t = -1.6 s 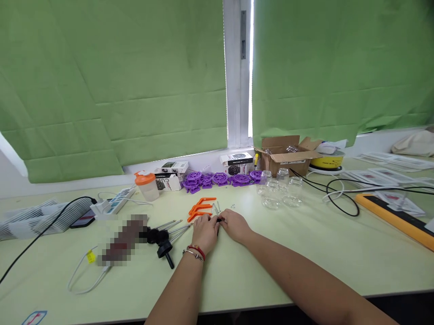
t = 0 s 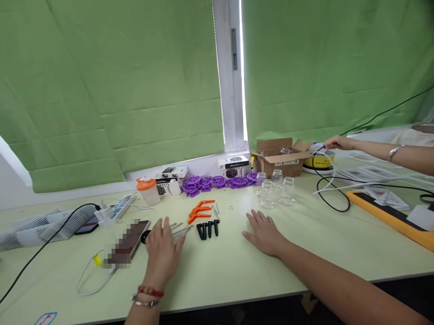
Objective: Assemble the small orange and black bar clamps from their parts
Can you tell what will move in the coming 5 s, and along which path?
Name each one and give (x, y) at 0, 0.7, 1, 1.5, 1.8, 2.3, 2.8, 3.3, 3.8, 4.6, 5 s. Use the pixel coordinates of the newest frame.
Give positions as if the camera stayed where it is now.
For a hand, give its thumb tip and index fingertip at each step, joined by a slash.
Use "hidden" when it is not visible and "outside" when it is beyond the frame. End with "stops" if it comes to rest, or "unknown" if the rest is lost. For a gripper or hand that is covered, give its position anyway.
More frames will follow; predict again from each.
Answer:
black clamp body with metal rod: (168, 248) (169, 246) (170, 243) (168, 238) (167, 234) (179, 206) (181, 208) (193, 213) (199, 215) stops
orange clamp lever: (198, 216) (198, 216) (198, 216) (198, 216) (198, 216) (198, 216) (197, 214) (218, 194) (214, 196) (214, 199) (213, 201)
left hand: (181, 233)/(168, 218) (173, 247)/(159, 236) (175, 244)/(167, 230) (174, 241)/(172, 236) (173, 232)/(169, 227) (188, 200)/(183, 203) (184, 202)/(183, 205) (193, 204)/(194, 205) (199, 206)/(201, 208) (201, 207)/(202, 209) (202, 207)/(203, 209)

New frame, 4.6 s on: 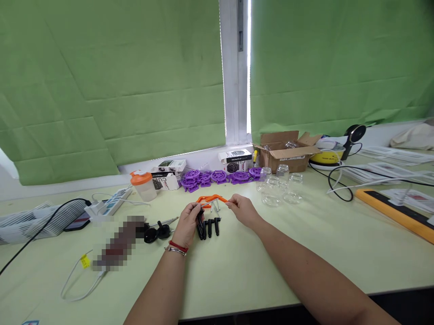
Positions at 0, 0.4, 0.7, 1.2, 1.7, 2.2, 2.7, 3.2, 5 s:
orange clamp lever: (215, 197) (214, 199) (214, 200) (213, 202) (211, 205) (209, 206) (209, 207) (210, 205) (201, 204)
left hand: (201, 205)/(202, 207) (202, 206)/(203, 207) (203, 205)/(202, 205) (203, 206)/(203, 205) (205, 207)/(205, 205) (206, 208)/(205, 205) (206, 208)/(208, 206) (212, 214)/(205, 206) (197, 204)/(195, 202)
right hand: (228, 203)/(231, 208) (227, 205)/(229, 209) (225, 205)/(228, 210) (223, 208)/(226, 212) (221, 211)/(224, 215) stops

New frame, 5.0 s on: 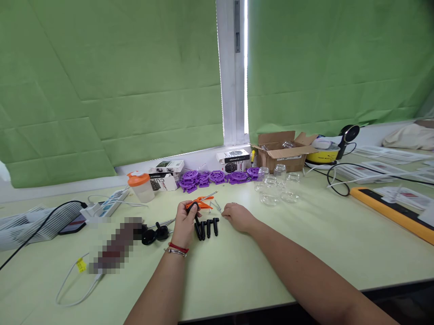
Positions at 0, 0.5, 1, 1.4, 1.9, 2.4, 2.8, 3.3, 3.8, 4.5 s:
black clamp body with metal rod: (193, 209) (193, 209) (194, 209) (206, 212) (218, 220) stops
orange clamp lever: (199, 204) (200, 203) (201, 204) (213, 207) (226, 215) (228, 216) stops
thin metal pin: hidden (225, 213) (233, 209) (238, 196) (224, 200) (222, 204) (221, 206) (220, 207) (219, 207) (217, 210)
left hand: (196, 205)/(193, 203) (196, 205)/(194, 203) (197, 206)/(194, 203) (209, 210)/(207, 206) (223, 218)/(221, 213) (224, 218)/(223, 214) stops

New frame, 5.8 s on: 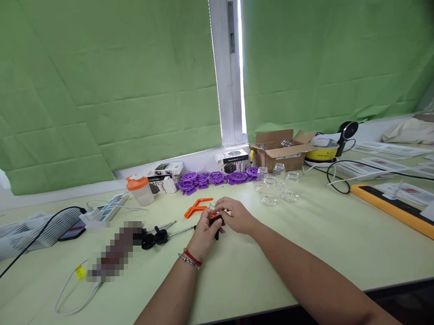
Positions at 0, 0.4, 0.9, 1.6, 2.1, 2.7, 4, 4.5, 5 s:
black clamp body with metal rod: (216, 221) (200, 213) (205, 213) (207, 216) (207, 215) (199, 211) stops
orange clamp lever: (215, 216) (207, 208) (210, 206) (199, 208) (198, 209) (194, 209) stops
black plastic tube handle: (217, 236) (217, 236) (217, 236) (217, 236) (217, 236) (217, 236) (221, 217) stops
left hand: (221, 218)/(218, 215) (203, 209)/(199, 211) (206, 210)/(201, 211) (203, 211)/(209, 213) (203, 211)/(207, 212) (194, 209)/(198, 208) stops
right hand: (223, 212)/(215, 214) (225, 204)/(222, 205) (212, 225)/(213, 231) (217, 222)/(218, 228) (217, 222)/(216, 227) (219, 218)/(215, 217) (223, 222)/(224, 218) stops

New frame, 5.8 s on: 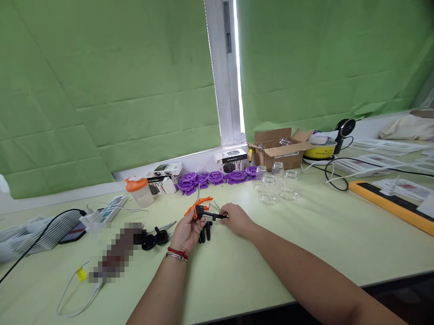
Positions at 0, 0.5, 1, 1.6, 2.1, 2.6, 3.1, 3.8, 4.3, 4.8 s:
left hand: (195, 210)/(199, 208) (196, 209)/(200, 208) (196, 209)/(200, 208) (197, 209)/(201, 208) (197, 209)/(202, 208) (197, 207)/(202, 208) (197, 207)/(197, 210) (195, 208)/(195, 209) (204, 212)/(195, 204) (203, 213)/(194, 204)

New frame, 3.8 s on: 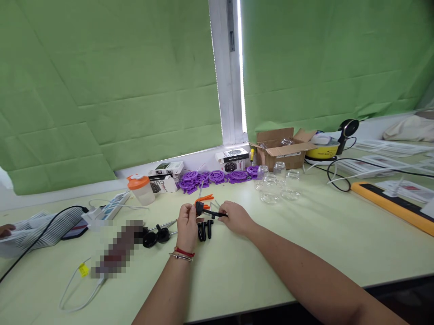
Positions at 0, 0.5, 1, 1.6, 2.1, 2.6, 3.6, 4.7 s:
left hand: (196, 206)/(196, 208) (205, 211)/(197, 202) stops

